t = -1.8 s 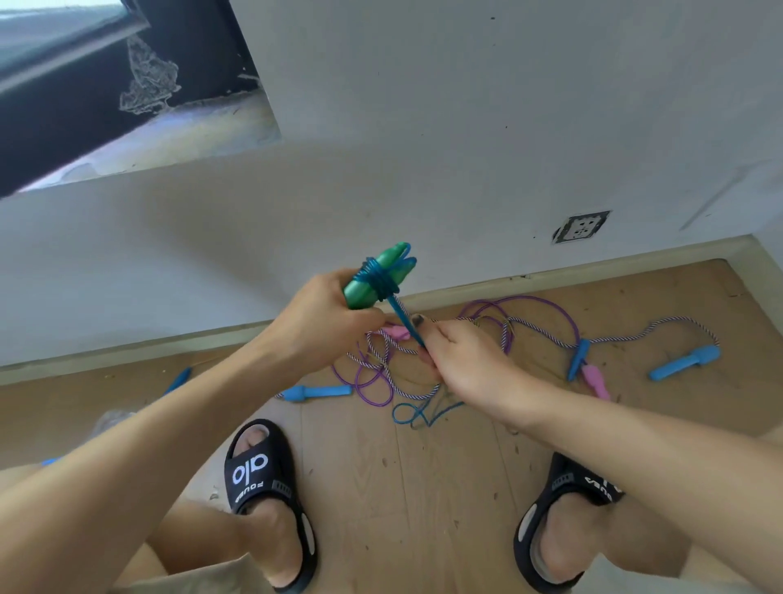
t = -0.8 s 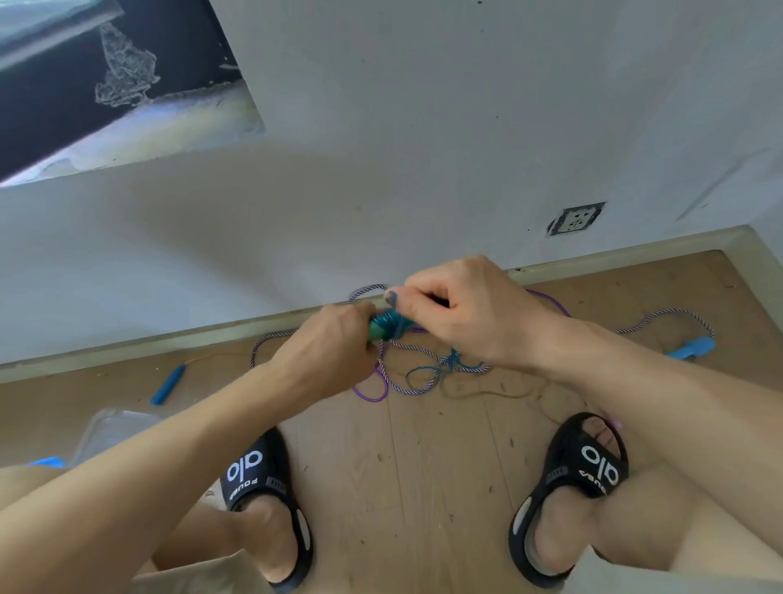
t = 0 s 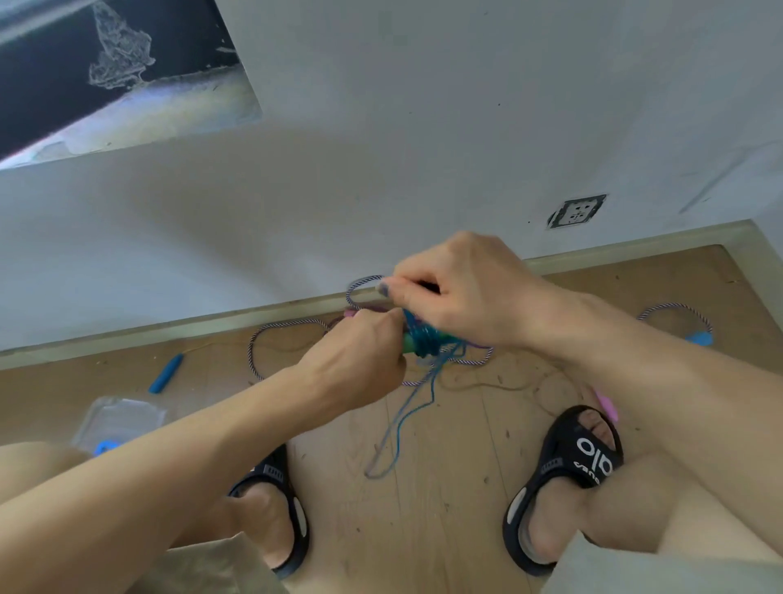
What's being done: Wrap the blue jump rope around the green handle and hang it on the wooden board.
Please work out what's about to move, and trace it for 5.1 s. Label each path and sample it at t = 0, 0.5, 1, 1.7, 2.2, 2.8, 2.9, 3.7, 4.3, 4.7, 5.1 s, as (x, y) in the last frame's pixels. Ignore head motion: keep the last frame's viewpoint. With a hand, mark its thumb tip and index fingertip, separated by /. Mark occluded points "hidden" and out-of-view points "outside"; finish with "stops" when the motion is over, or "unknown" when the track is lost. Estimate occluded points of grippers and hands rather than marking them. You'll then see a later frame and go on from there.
blue jump rope with green handles: (423, 337) (428, 343) (402, 366) (359, 262) (390, 339) (341, 257) (329, 266) (355, 276) (402, 370) (320, 272) (397, 348)
left hand: (395, 348)/(400, 340) (394, 356)/(399, 347) (381, 355)/(387, 351) (359, 312)/(345, 308) (367, 351)/(374, 342) (336, 300)/(338, 293) (326, 306)/(325, 299) (364, 321)/(349, 316) (377, 375)/(396, 364) (337, 310)/(318, 301) (379, 378)/(372, 370)
right hand: (383, 278)/(435, 299) (379, 279)/(436, 302) (339, 326)/(399, 342) (389, 290)/(415, 329) (348, 291)/(407, 317) (385, 295)/(425, 339) (380, 292)/(424, 332) (398, 289)/(440, 321) (376, 287)/(434, 310) (398, 276)/(443, 312) (367, 289)/(420, 321)

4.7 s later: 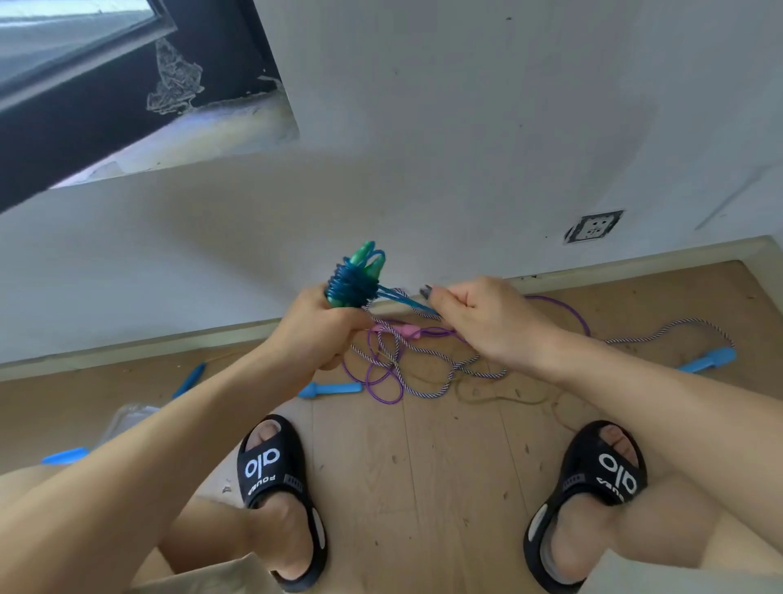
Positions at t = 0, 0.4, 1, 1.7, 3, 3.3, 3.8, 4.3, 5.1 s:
blue jump rope with green handles: (354, 282) (426, 355) (367, 278) (418, 343) (432, 340) (425, 334) (418, 327) (422, 320) (418, 310)
left hand: (368, 319)/(351, 310) (408, 385)/(402, 376) (388, 318)/(361, 309) (409, 360)/(405, 357) (431, 312)/(453, 319) (424, 310)/(451, 321) (412, 295)/(428, 298) (416, 293)/(424, 300) (421, 292)/(418, 299)
right hand: (428, 286)/(472, 321) (399, 298)/(450, 329) (417, 286)/(447, 326) (405, 311)/(448, 322) (418, 284)/(425, 303) (422, 284)/(432, 309) (436, 295)/(438, 304) (443, 294)/(451, 293) (433, 306)/(433, 297)

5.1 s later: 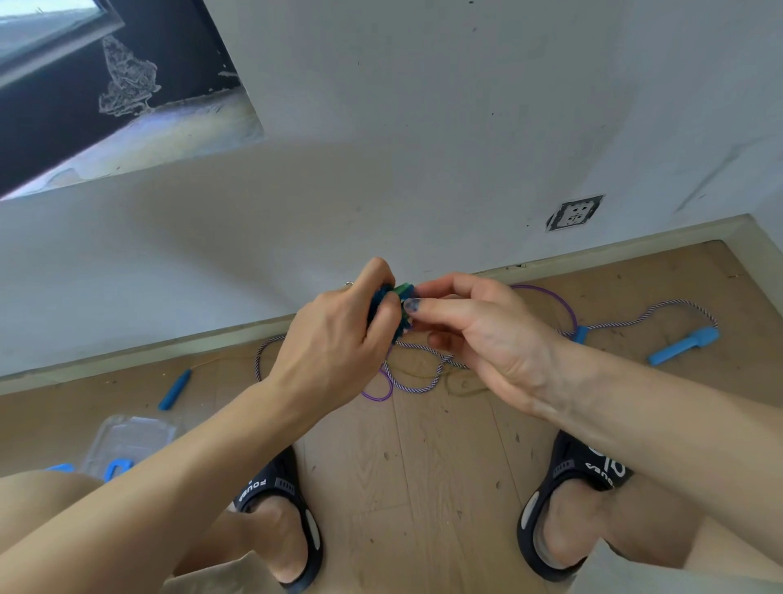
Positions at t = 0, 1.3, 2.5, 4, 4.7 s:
blue jump rope with green handles: (391, 309) (404, 298) (397, 287) (391, 282) (377, 270)
left hand: (393, 291)/(390, 298) (392, 271)/(390, 288) (396, 284)/(396, 282) (387, 273)/(392, 272) (380, 264)/(372, 266)
right hand: (406, 304)/(406, 294) (411, 279)/(417, 273) (405, 286)/(419, 268) (403, 287)/(406, 279) (397, 262)/(398, 270)

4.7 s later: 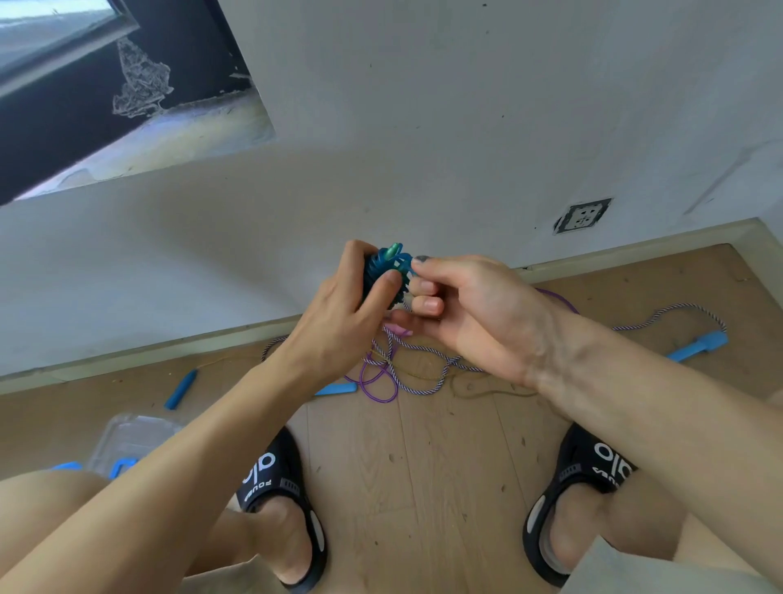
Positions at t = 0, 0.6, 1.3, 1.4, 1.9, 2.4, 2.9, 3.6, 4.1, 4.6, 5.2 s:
blue jump rope with green handles: (388, 272) (394, 286) (407, 275) (404, 271) (406, 290) (482, 250) outside hidden hidden hidden hidden
left hand: (390, 266)/(383, 268) (400, 275)/(394, 283) (397, 242)/(414, 252) (397, 243)/(411, 251) (391, 263)/(401, 268) (438, 256)/(459, 219) outside unknown
right hand: (408, 265)/(410, 273) (416, 251)/(430, 259) (427, 231)/(430, 242) (428, 230)/(430, 244) (433, 252)/(463, 271) (450, 206)/(451, 180) outside unknown

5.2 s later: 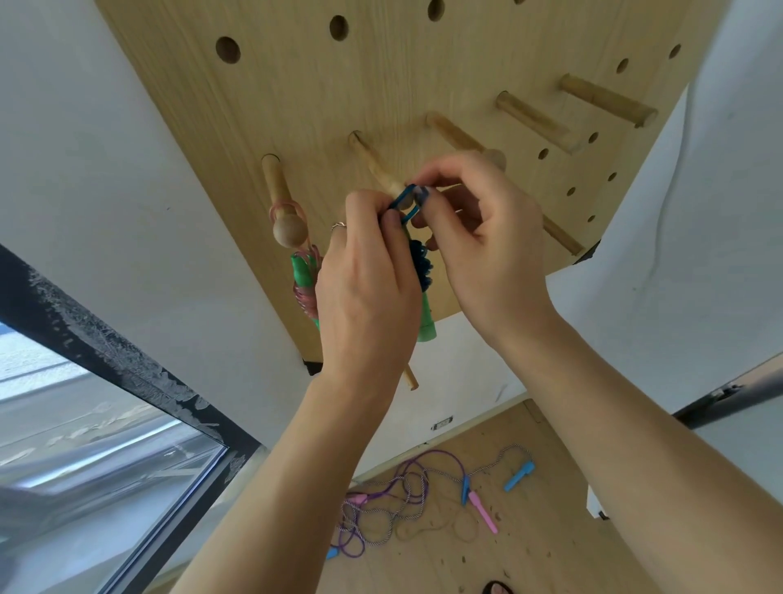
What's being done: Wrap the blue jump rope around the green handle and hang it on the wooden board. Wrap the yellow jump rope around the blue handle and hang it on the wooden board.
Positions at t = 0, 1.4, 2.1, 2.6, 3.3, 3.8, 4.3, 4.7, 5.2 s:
blue jump rope with green handles: (421, 263) (385, 226) hidden hidden hidden hidden hidden hidden hidden
yellow jump rope with blue handles: (434, 529) (434, 529) (434, 529) (434, 529) (416, 524) (385, 521) (379, 506) (382, 515) (371, 505)
left hand: (379, 212)/(387, 225) (371, 286)/(365, 216) (370, 502)/(375, 489) (379, 543)/(383, 527) (380, 551)/(383, 534) (385, 537)/(386, 521) (370, 514)/(376, 529) (362, 488)/(368, 516) (325, 502)/(330, 513)
right hand: (433, 187)/(416, 183) (433, 231)/(430, 209) (407, 479)/(407, 466) (397, 556)/(393, 539) (404, 545)/(398, 528) (388, 528)/(379, 529) (388, 540)/(389, 530) (382, 550)/(376, 529) (392, 507)/(405, 513)

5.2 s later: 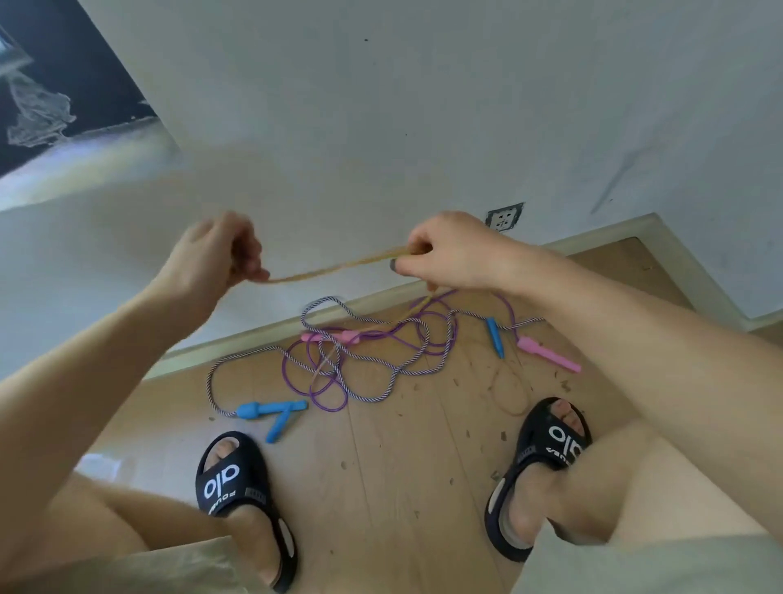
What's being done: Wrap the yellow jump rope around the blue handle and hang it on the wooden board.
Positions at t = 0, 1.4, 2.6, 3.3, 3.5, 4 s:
yellow jump rope with blue handles: (355, 263) (317, 307) (333, 300) (328, 296) (325, 295) (314, 279)
left hand: (243, 227)/(252, 245) (293, 346)/(297, 314) (249, 284)/(244, 298) (327, 285)/(326, 305) (332, 291)/(336, 295) (275, 271)/(268, 283)
right hand: (401, 264)/(430, 274) (359, 303)/(378, 315) (368, 294)/(377, 318) (352, 279)/(356, 308) (347, 271)/(351, 303) (365, 272)/(379, 296)

